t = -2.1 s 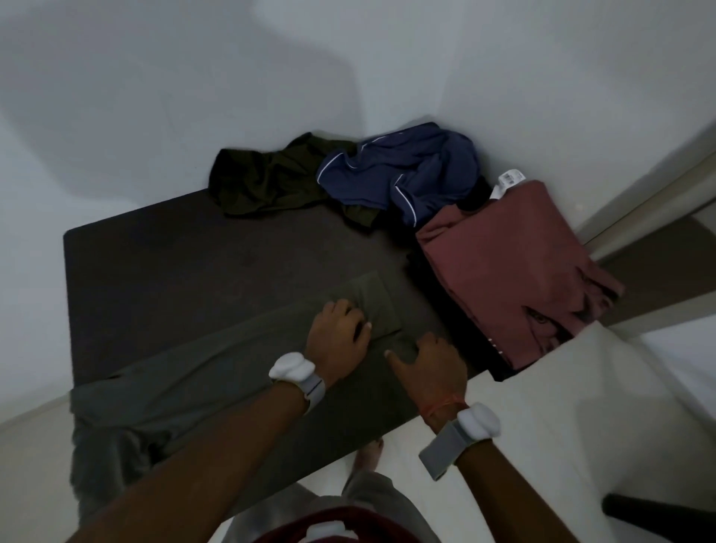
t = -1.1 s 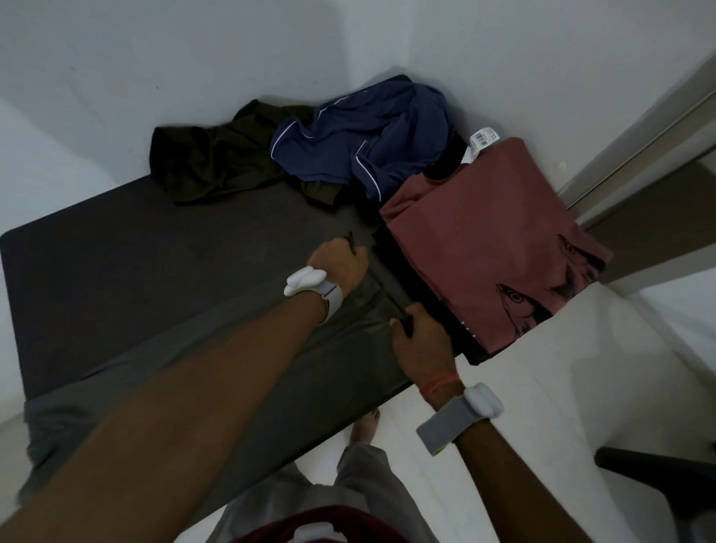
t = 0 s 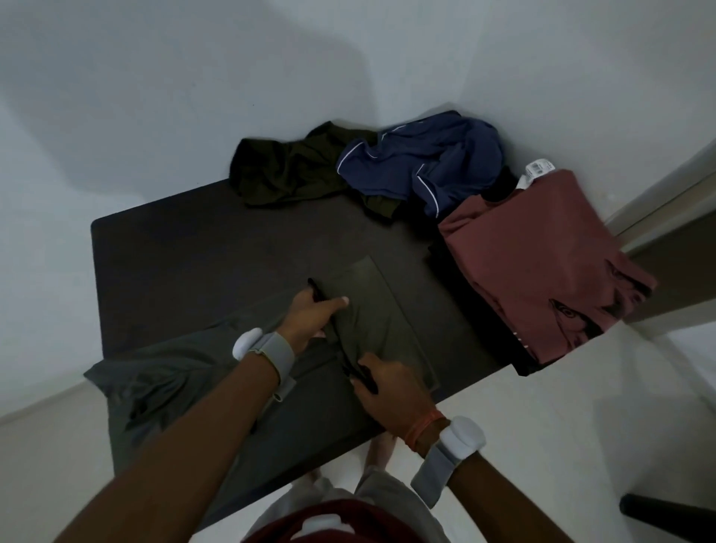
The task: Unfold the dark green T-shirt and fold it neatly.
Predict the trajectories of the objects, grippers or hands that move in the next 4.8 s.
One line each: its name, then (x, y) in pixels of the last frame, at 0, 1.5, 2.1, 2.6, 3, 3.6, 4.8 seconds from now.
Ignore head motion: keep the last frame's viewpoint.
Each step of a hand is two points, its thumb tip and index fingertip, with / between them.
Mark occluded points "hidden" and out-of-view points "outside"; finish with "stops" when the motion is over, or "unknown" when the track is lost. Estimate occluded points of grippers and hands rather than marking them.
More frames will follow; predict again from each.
dark green printed T-shirt: (268, 397) (266, 386) (277, 371) (310, 357) (359, 341) (299, 335) (296, 341)
left hand: (341, 301)/(337, 296) (373, 285)/(359, 307) (387, 270)/(375, 285) (417, 237)/(415, 251) (407, 205)/(407, 213) (220, 282)/(222, 292) (224, 312)/(206, 323)
right hand: (351, 376)/(356, 371) (404, 359)/(425, 342) (414, 360)/(423, 365) (457, 330)/(458, 323) (463, 314)/(468, 315) (248, 415)/(257, 402) (248, 427)/(253, 417)

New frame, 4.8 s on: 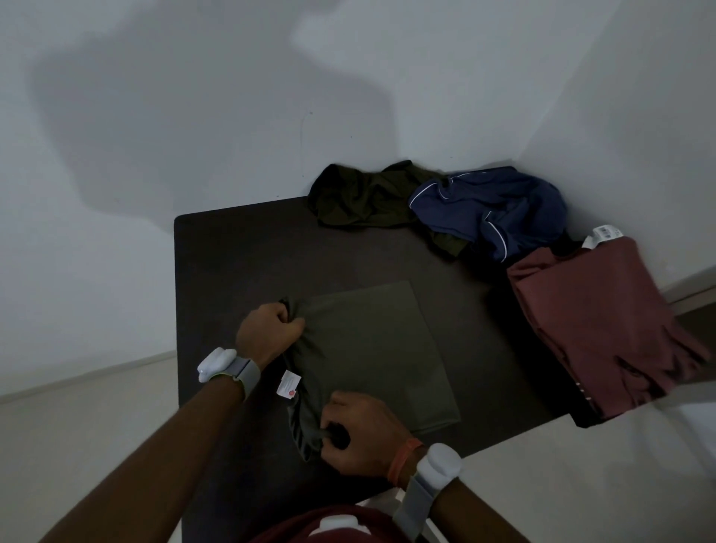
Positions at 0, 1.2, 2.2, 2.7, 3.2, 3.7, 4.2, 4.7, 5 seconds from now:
dark green printed T-shirt: (364, 360) (365, 344) (362, 401) (468, 340) outside (711, 346) outside outside outside
left hand: (298, 322)/(283, 330) (312, 322)/(320, 315) (306, 331)/(307, 326) (381, 278)/(386, 262) (572, 288)/(570, 276) (545, 301)/(534, 298) (538, 289)/(539, 280) (546, 294)/(533, 272) (538, 292)/(520, 266)
right hand: (325, 440)/(328, 431) (413, 362)/(408, 352) (403, 329)/(411, 329) (521, 285)/(510, 278) outside (636, 280)/(640, 264) (672, 257)/(672, 246) (613, 274)/(610, 257) (601, 265)/(597, 250)

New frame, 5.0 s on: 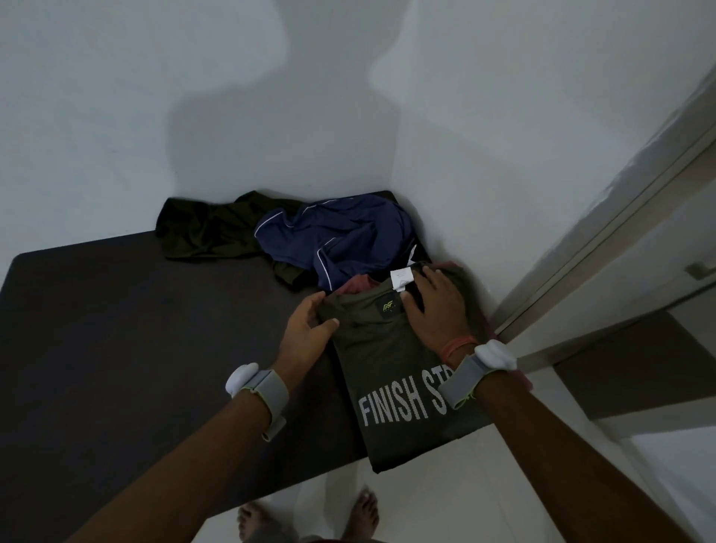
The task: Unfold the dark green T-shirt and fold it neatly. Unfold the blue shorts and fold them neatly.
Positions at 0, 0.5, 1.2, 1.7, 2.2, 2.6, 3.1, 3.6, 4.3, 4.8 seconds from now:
dark green printed T-shirt: (403, 369) (354, 274) stops
blue shorts with white piping: (339, 235) (339, 235) (325, 231) (278, 256) (240, 212) (215, 194) (211, 225) (208, 235) (202, 242) (202, 220)
left hand: (334, 321)/(324, 293) (292, 306)/(285, 284) (264, 291)/(255, 260) (196, 201)/(205, 207) (56, 21)/(37, 26) outside outside (126, 139)/(128, 140) (113, 159)/(147, 132) (116, 101)/(98, 69)
right hand: (404, 291)/(413, 274) (352, 275)/(358, 264) (272, 239)/(280, 245) (202, 207)/(222, 193) (272, 172)/(267, 174) (229, 40)/(220, 41) (224, 86)/(208, 83) (147, 110)/(115, 74) (109, 101)/(110, 82) (144, 95)/(123, 63)

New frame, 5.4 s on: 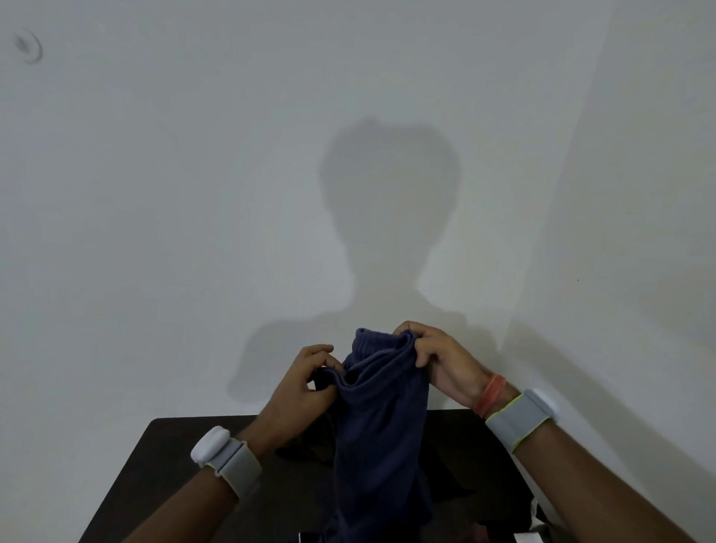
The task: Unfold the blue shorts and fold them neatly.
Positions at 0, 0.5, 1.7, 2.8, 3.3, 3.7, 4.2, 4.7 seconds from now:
blue shorts with white piping: (378, 442) (376, 436) (331, 346) (305, 362) (315, 366) (307, 341) (312, 346) (325, 521)
left hand: (331, 387)/(340, 380) (330, 385)/(326, 374) (326, 221)/(297, 228) (291, 216)/(295, 205) (267, 226)/(285, 225) (261, 207)/(274, 205) (247, 217)/(252, 201) (184, 283)/(203, 245)
right hand: (418, 366)/(401, 351) (408, 360)/(405, 350) (374, 229)/(375, 235) (367, 217)/(364, 213) (345, 229)/(345, 229) (335, 216)/(340, 209) (346, 221)/(353, 207) (389, 285)/(385, 248)

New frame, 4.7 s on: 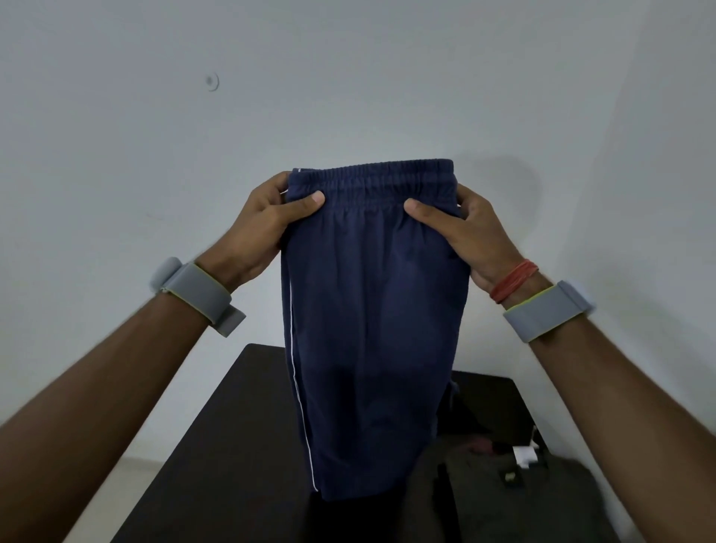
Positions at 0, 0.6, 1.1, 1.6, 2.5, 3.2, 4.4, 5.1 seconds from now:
blue shorts with white piping: (371, 325) outside outside outside outside (329, 478) (332, 463) (328, 479)
left hand: (321, 200)/(325, 188) (154, 419)/(218, 348) outside outside (301, 513)/(296, 486) (322, 412)/(319, 394) (300, 486)/(292, 461) (284, 510)/(284, 524)
right hand: (411, 205)/(414, 194) (441, 484)/(449, 389) outside outside (322, 508)/(366, 473) (346, 415)/(358, 399) (328, 490)/(347, 473) outside/(385, 541)

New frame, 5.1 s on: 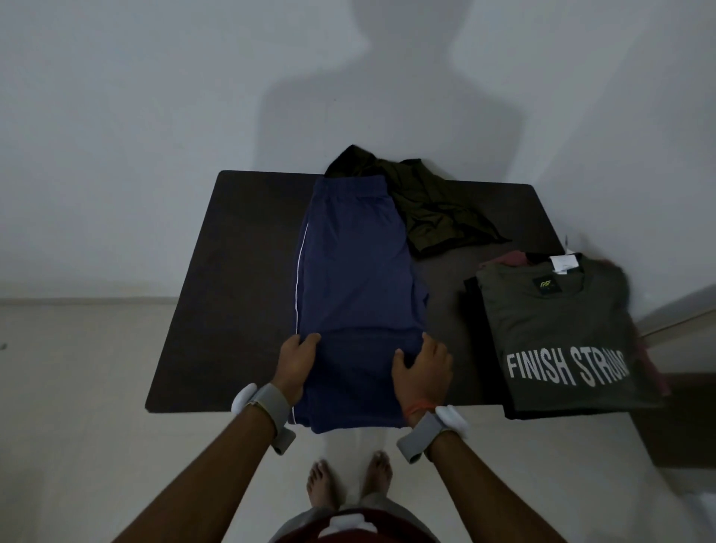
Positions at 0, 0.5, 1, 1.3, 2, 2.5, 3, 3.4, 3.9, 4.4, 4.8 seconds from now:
blue shorts with white piping: (358, 302) (359, 302) (359, 303) (357, 306) (358, 303) (357, 304) (357, 299) (357, 301) (356, 304) (357, 323) (354, 326)
left hand: (320, 335)/(322, 344) (326, 332)/(326, 337) (329, 348)/(325, 348) (309, 364)/(309, 369) (309, 356)/(296, 370) (314, 305)/(310, 320) (301, 315)/(290, 319) (313, 341)/(290, 347) (308, 376)/(290, 378) (323, 410)/(318, 407) (307, 424)/(311, 417)
right hand: (399, 354)/(420, 343) (415, 341)/(418, 344) (389, 355)/(387, 356) (387, 369)/(383, 365) (385, 371)/(392, 375) (397, 346)/(406, 359) (395, 350)/(406, 353) (393, 364)/(415, 362) (392, 379)/(407, 396) (385, 403)/(388, 402) (386, 423)/(388, 413)

